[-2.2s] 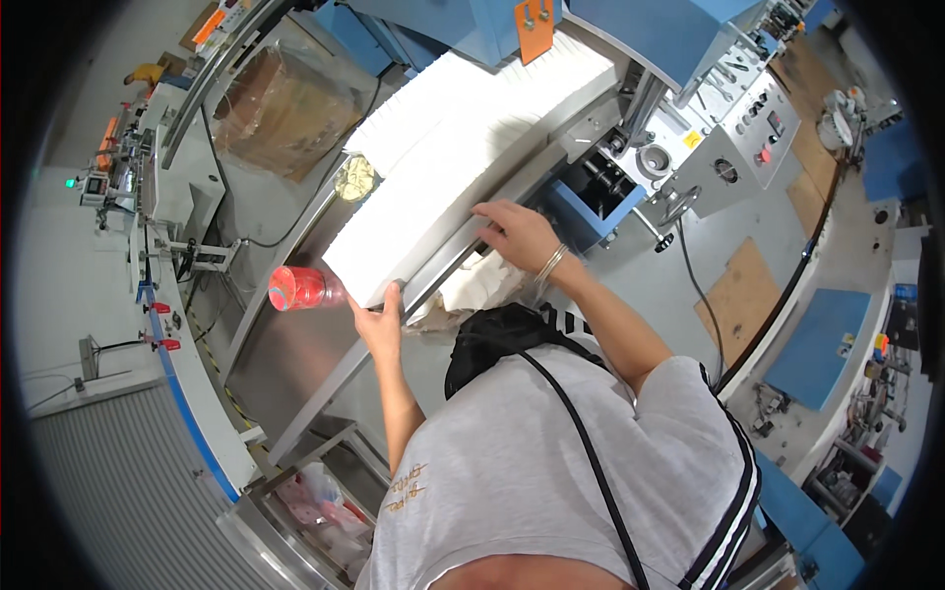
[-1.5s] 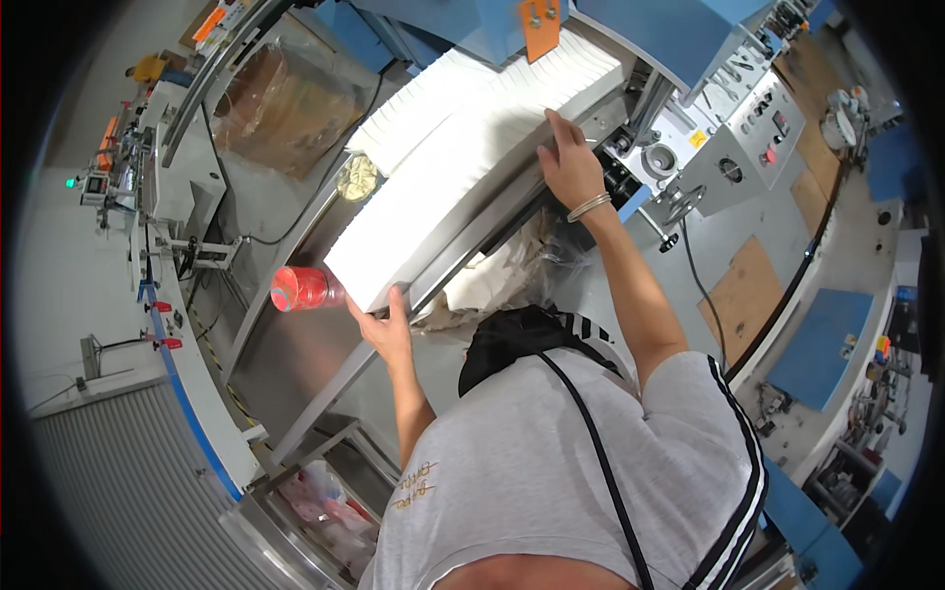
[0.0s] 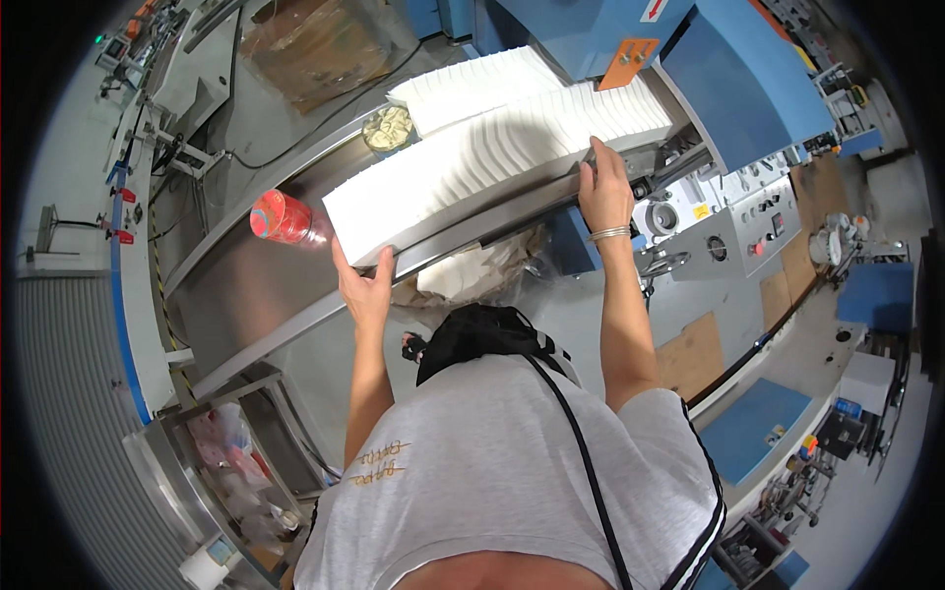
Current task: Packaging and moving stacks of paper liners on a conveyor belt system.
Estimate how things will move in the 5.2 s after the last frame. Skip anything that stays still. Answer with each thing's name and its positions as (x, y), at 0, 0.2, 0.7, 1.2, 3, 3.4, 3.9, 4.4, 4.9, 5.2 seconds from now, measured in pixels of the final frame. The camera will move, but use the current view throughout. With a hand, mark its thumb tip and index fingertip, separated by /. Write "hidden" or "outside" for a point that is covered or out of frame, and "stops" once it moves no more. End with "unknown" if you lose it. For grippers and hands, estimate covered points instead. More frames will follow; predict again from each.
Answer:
long stack of white paper liners: (465, 174) (465, 173) (462, 175) (451, 175) (310, 239) (315, 241) (324, 237) (329, 236) (302, 253) (290, 270)
red can: (288, 221) (288, 221) (288, 221) (288, 221) (288, 221) (256, 209) (500, 143) (526, 153) stops
left hand: (386, 251)/(336, 235) (387, 250)/(336, 234) (387, 250)/(338, 233) (356, 219)/(354, 210) (263, 290)/(251, 283) (263, 294)/(249, 277) (253, 301)/(239, 283) (245, 304)/(242, 291) (243, 294)/(244, 281) (214, 312)/(230, 297)
right hand: (587, 165)/(595, 141) (585, 163)/(592, 140) (578, 154)/(588, 140) (559, 148)/(585, 135) (289, 210)/(306, 160) (260, 213)/(269, 171) (481, 143)/(508, 109) (435, 136)/(458, 149) (349, 205)/(393, 187) (365, 182)/(389, 195)

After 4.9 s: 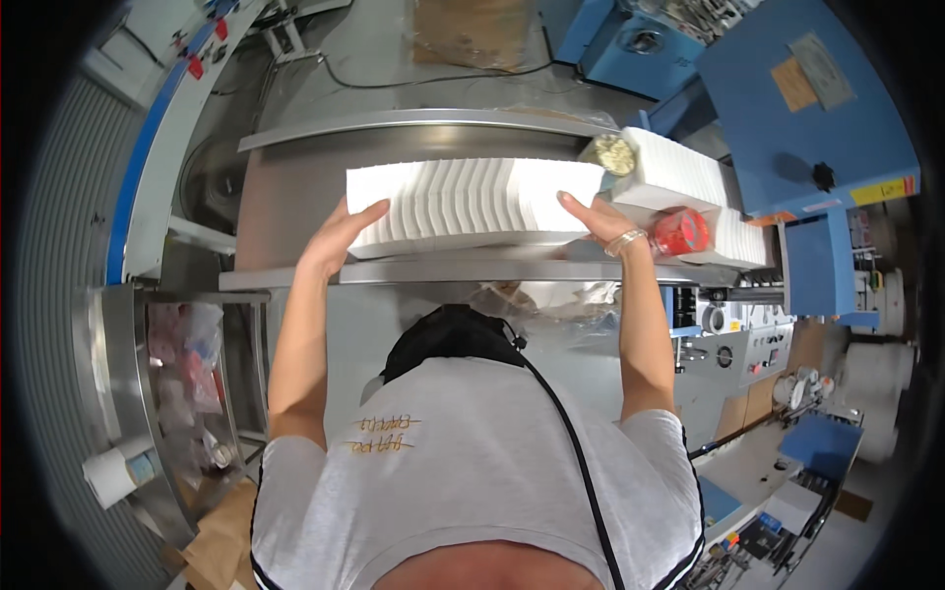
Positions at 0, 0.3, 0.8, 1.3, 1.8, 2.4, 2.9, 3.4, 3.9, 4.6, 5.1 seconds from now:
long stack of white paper liners: (472, 202) (440, 209) (437, 210) (412, 184) (182, 236) (123, 370) (121, 377) (116, 373) (118, 372) (110, 395) (126, 388)
left hand: (387, 204)/(365, 188) (322, 201)/(329, 195) (334, 200)/(328, 198) (336, 199)/(334, 188) (147, 293)/(144, 269) (126, 419)/(135, 415) (124, 417)/(142, 432) (122, 395)/(139, 398) (126, 326)/(128, 320) (116, 330)/(112, 326) (113, 294)/(112, 296)
right hand: (562, 194)/(570, 196) (575, 183)/(556, 198) (556, 197)/(558, 196) (494, 188)/(507, 176) (232, 190)/(248, 147) (108, 324)/(113, 310) (99, 344)/(108, 336) (93, 358)/(96, 347) (128, 432)/(128, 431) (90, 365)/(86, 371) (125, 313)/(116, 317)

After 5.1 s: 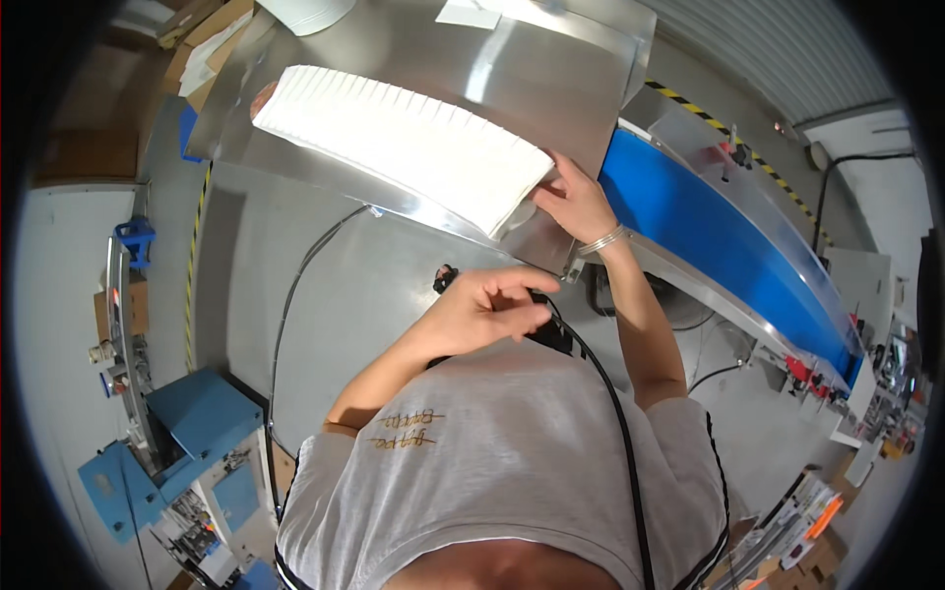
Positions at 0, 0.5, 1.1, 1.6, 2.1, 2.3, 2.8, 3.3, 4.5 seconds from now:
long stack of white paper liners: (406, 145) (409, 144) (411, 139) (416, 139) (405, 137) (401, 136) (389, 129) (391, 129) (372, 123)
small bundle of white liners: hidden (566, 208) (618, 222) (737, 245) (798, 300) (798, 300) (798, 300) (798, 300) hidden
small bundle of white liners: hidden hidden hidden hidden (607, 192) (679, 209) (761, 267) stops
small bundle of white liners: hidden hidden hidden hidden hidden hidden (535, 183) (716, 230) (716, 230)
left hand: (539, 316)/(550, 272) (504, 211)/(514, 175) (508, 209)/(506, 169) (485, 200)/(504, 178) (471, 193)/(479, 164) (474, 195)/(484, 170) (471, 190)/(475, 155) (457, 184)/(470, 160) (456, 183)/(461, 152)
right hand: (537, 191)/(546, 144) (548, 195)/(552, 161) (579, 188)/(579, 173) (680, 195)/(707, 185) (625, 174)/(630, 184) (696, 200)/(713, 206) (547, 178)/(552, 165) (634, 179)/(657, 156) (519, 175)/(520, 148)

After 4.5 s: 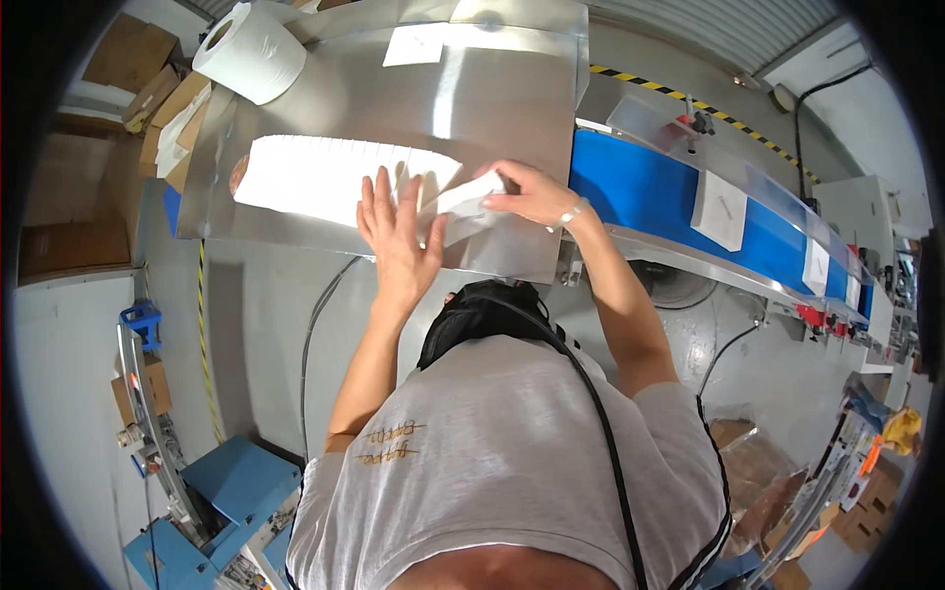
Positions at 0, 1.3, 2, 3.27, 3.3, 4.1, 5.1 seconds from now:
long stack of white paper liners: (343, 178) (338, 176) (331, 176) (316, 174) (318, 172) (322, 173) (313, 173)
small bundle of white liners: (467, 206) (812, 256) (812, 256) (812, 256) (812, 256) hidden hidden
small bundle of white liners: hidden (637, 177) (807, 259) (807, 259) (807, 259) (807, 259) hidden
small bundle of white liners: hidden hidden (612, 171) (722, 212) stops
small bundle of white liners: hidden hidden hidden (415, 185) (424, 184) (666, 187) (666, 187)
left hand: (433, 219)/(431, 188) (406, 210)/(414, 187) (392, 210)/(396, 185) (393, 210)/(399, 187) (396, 210)/(398, 184) (367, 203)/(373, 176) (361, 198)/(369, 177)
right hand: (492, 197)/(487, 171) (627, 161)/(650, 147) (633, 162)/(643, 162) (458, 188)/(449, 151) (453, 189)/(443, 153) (588, 150)/(610, 130) (552, 155)/(569, 128)

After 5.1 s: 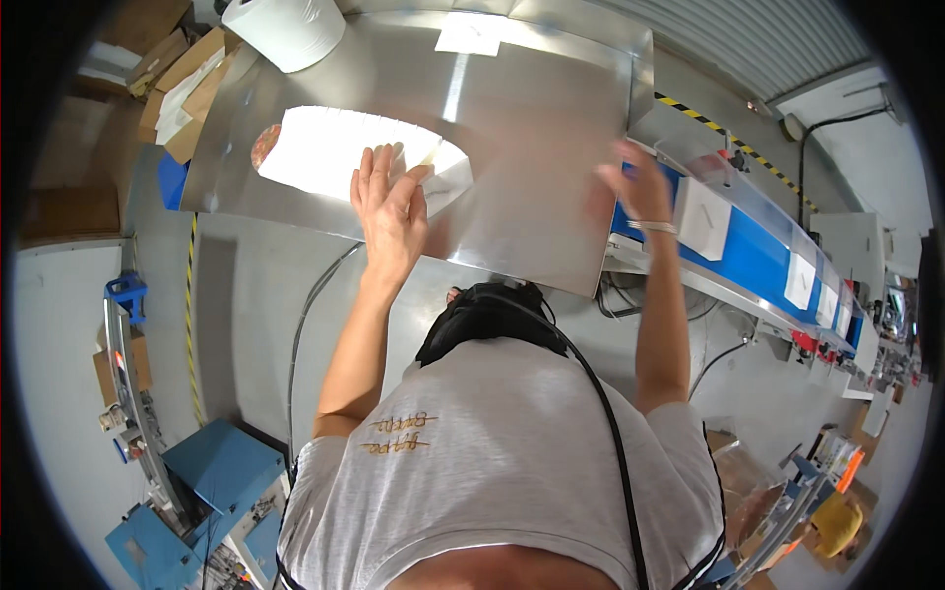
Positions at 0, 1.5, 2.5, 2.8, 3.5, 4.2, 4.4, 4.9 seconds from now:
long stack of white paper liners: (363, 156) (349, 155) (342, 152) (341, 151) (337, 150) (330, 144) stops
small bundle of white liners: hidden (573, 181) (759, 252) (759, 252) (759, 252) (759, 252) hidden hidden
small bundle of white liners: hidden hidden (531, 174) (684, 205) (807, 264) stops
small bundle of white liners: hidden hidden hidden hidden (519, 163) (696, 196) stops
small bundle of white liners: hidden hidden hidden hidden hidden (404, 148) (461, 159) (685, 208)
left hand: (414, 190)/(427, 170) (379, 182)/(384, 153) (372, 175)/(376, 147) (375, 175)/(383, 151) (360, 169)/(362, 143) (377, 173)/(378, 148) (356, 163)/(350, 133) (355, 168)/(363, 147)
right hand: (605, 171)/(622, 147) (596, 167)/(605, 176) (575, 163)/(576, 159) (640, 170)/(664, 156) (557, 153)/(563, 154) (419, 161)/(415, 131) (493, 151)/(495, 141) (603, 157)/(625, 137)

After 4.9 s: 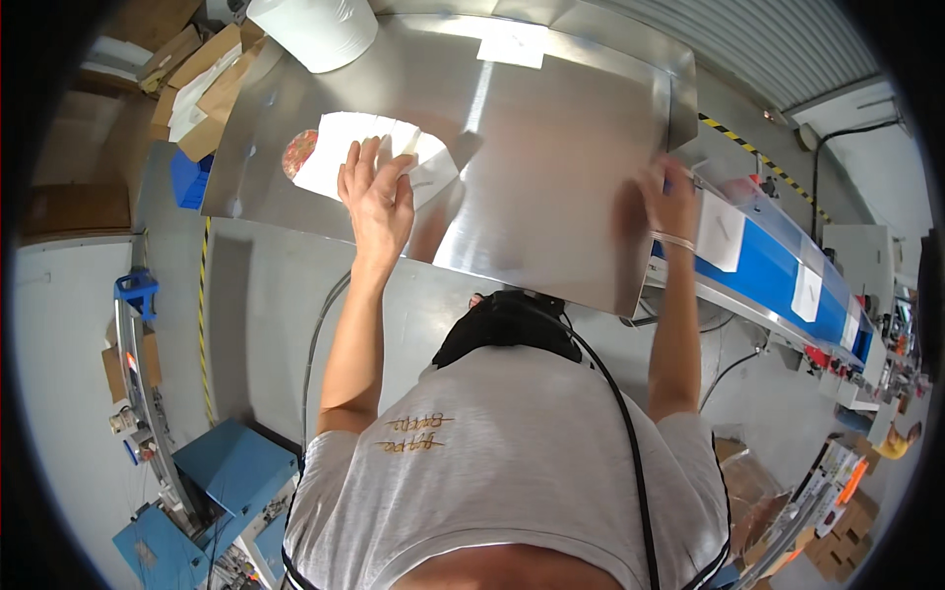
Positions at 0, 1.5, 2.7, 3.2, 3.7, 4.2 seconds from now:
long stack of white paper liners: (372, 159) (359, 148) (347, 147) (367, 154) (501, 178) (596, 225)
small bundle of white liners: hidden (412, 186) (866, 341) stops
small bundle of white liners: hidden hidden (413, 155) (499, 164) (615, 234) (759, 255)
left hand: (400, 181)/(410, 159) (402, 177)/(395, 143) (377, 175)/(381, 151) (353, 172)/(324, 137) (481, 197)/(471, 163) (570, 254)/(594, 227)
right hand: (643, 178)/(664, 158) (439, 166)/(436, 134) (426, 158)/(419, 128) (517, 165)/(516, 150) (642, 222)/(640, 210) (738, 231)/(760, 222)

